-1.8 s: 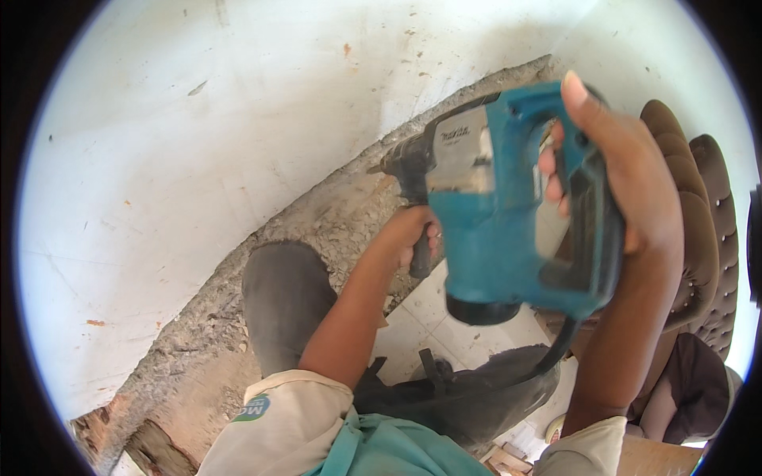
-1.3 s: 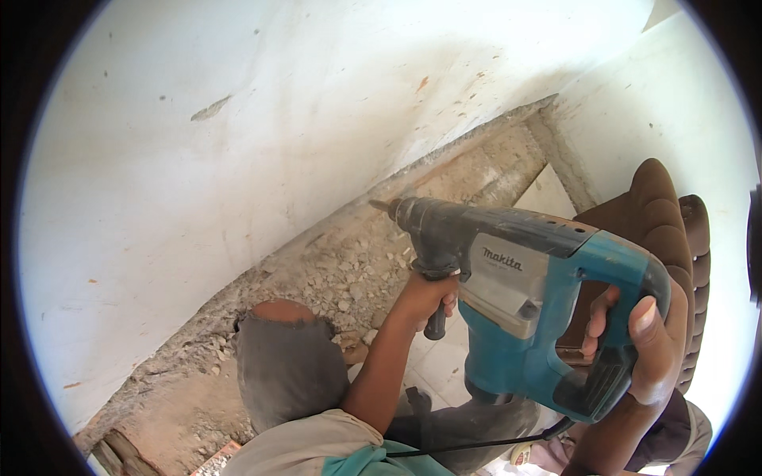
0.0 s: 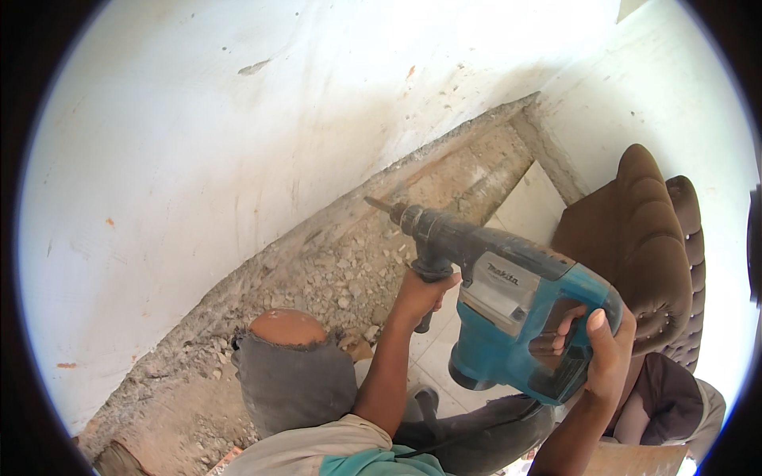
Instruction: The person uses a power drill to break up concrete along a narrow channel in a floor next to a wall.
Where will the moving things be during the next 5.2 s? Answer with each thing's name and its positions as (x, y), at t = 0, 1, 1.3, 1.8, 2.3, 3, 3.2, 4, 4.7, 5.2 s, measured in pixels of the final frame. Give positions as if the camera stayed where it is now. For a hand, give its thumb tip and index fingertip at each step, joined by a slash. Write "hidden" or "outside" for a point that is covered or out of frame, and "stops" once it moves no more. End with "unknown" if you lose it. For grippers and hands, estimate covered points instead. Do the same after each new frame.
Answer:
teal Makita hammer drill: (514, 305) (510, 270) (499, 263) (487, 261) (454, 255) (455, 273) (461, 247) (470, 226) (484, 208) (451, 229)
left hand: (458, 279)/(447, 283) (445, 262)/(444, 261) (443, 256)/(440, 251) (438, 256)/(434, 245) (423, 260)/(420, 248) (421, 261)/(420, 250) unknown
right hand: (603, 313)/(580, 298) (606, 243)/(580, 240) (593, 223)/(567, 229) (560, 222)/(543, 227) (488, 260)/(500, 240) (490, 278)/(506, 266) (490, 270)/(503, 261) (498, 217)/(498, 215) (495, 168)/(501, 197) (497, 173)/(501, 193)

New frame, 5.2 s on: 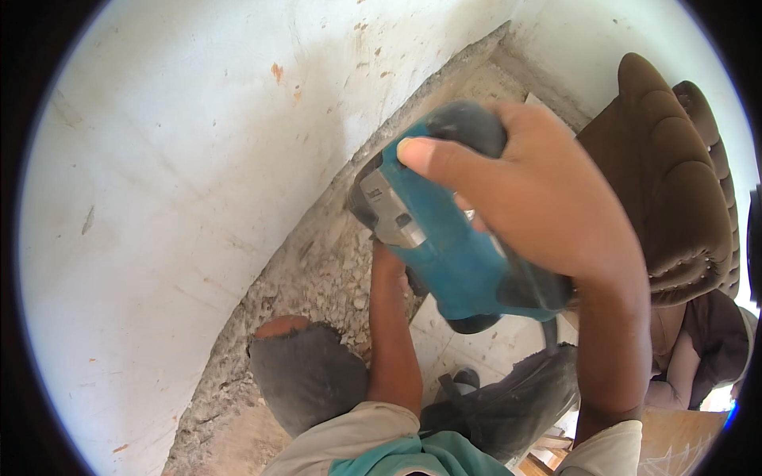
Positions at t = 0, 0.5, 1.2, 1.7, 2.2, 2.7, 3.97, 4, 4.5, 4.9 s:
teal Makita hammer drill: (431, 214) (411, 228) (475, 287) (503, 281) (509, 234) (492, 209) (484, 241) (485, 237) (484, 225) (479, 234)
left hand: (405, 218)/(408, 213) (403, 218)/(409, 218) (426, 270)/(424, 274) (444, 271)/(436, 278) (446, 252)/(439, 261) (439, 245)/(432, 250) (426, 259)/(424, 262) (427, 257)/(425, 260) (440, 245)/(433, 255) (430, 255)/(426, 263)
right hand: (425, 158)/(455, 174) (370, 171)/(413, 187) (542, 276)/(531, 277) (613, 257)/(586, 265) (595, 161)/(586, 198) (555, 121)/(553, 162) (570, 168)/(557, 199) (566, 163)/(556, 195) (557, 146)/(554, 182) (552, 165)/(540, 192)

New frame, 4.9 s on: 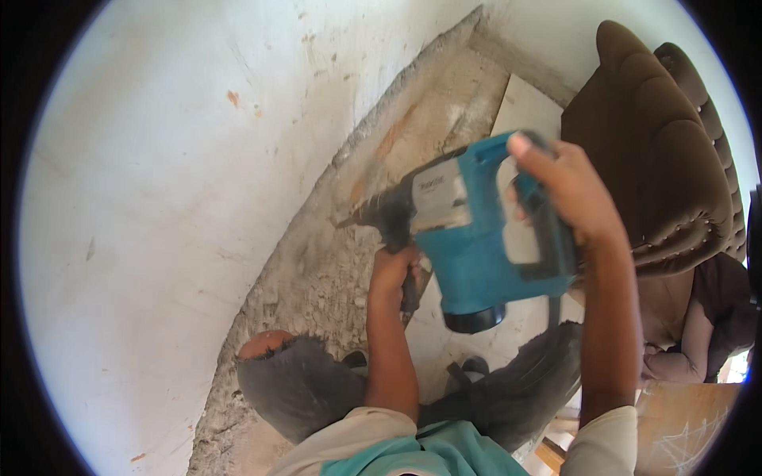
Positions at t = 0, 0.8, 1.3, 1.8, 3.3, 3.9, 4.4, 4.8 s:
teal Makita hammer drill: (462, 220) (468, 280) (521, 295) (504, 284) (443, 276) (426, 284) (443, 271) (440, 270)
left hand: (421, 246)/(418, 254) (423, 261)/(415, 269) (444, 273)/(440, 275) (436, 263)/(426, 270) (401, 249)/(404, 241) (400, 249)/(402, 237) stops
right hand: (517, 140)/(514, 170) (544, 280)/(534, 254) (664, 299)/(626, 277) (647, 251)/(601, 261) (445, 355)/(473, 255) (342, 425)/(431, 326) (464, 334)/(485, 269) (464, 318)/(481, 261)

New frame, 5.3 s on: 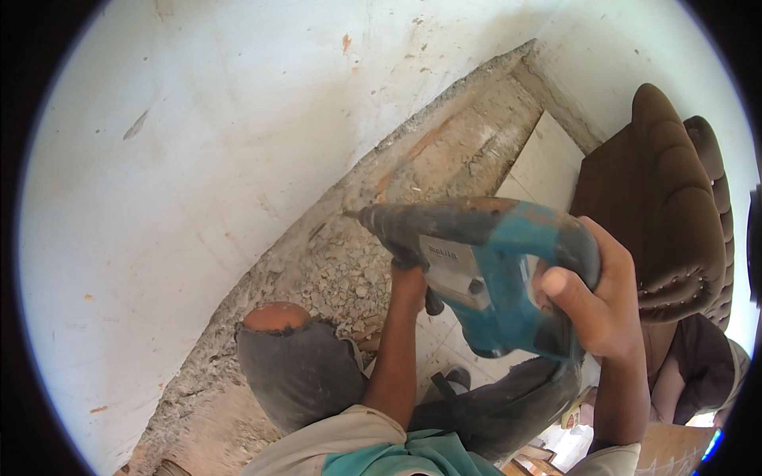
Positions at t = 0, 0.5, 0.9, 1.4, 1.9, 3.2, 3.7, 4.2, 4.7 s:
teal Makita hammer drill: (474, 265) (462, 260) (456, 247) (432, 239) (449, 281) (497, 335) (472, 271) (459, 251) (468, 278)
left hand: (424, 245)/(428, 241) (423, 245)/(423, 240) (414, 235)/(420, 236) (413, 232)/(415, 236) (417, 256)/(416, 255) (446, 295)/(430, 295) (423, 252)/(418, 256) (419, 239)/(420, 245) (419, 253)/(415, 263)
right hand: (538, 273)/(538, 250) (519, 260)/(520, 240) (512, 217)/(512, 211) (445, 192)/(462, 196) (483, 271)/(483, 277) (592, 355)/(563, 352) (556, 251)/(538, 262) (519, 199)/(518, 235) (553, 257)/(535, 275)

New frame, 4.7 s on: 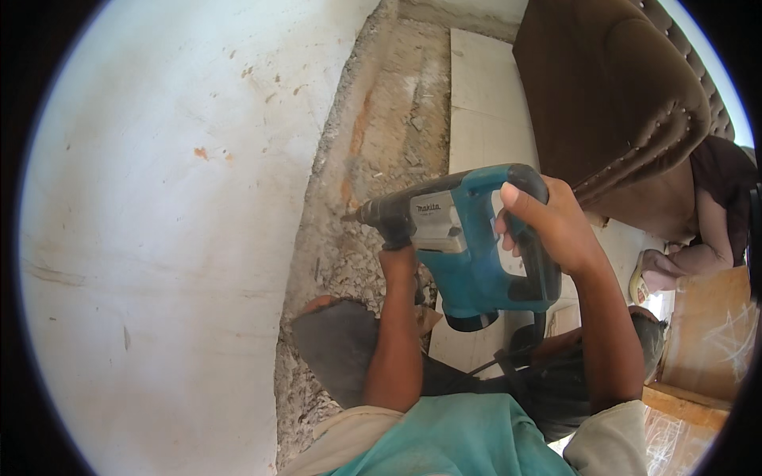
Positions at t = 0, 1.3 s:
teal Makita hammer drill: (455, 236) (441, 211)
left hand: (407, 232)/(411, 242) (409, 220)/(407, 227)
right hand: (502, 190)/(502, 209) (460, 143)/(474, 174)

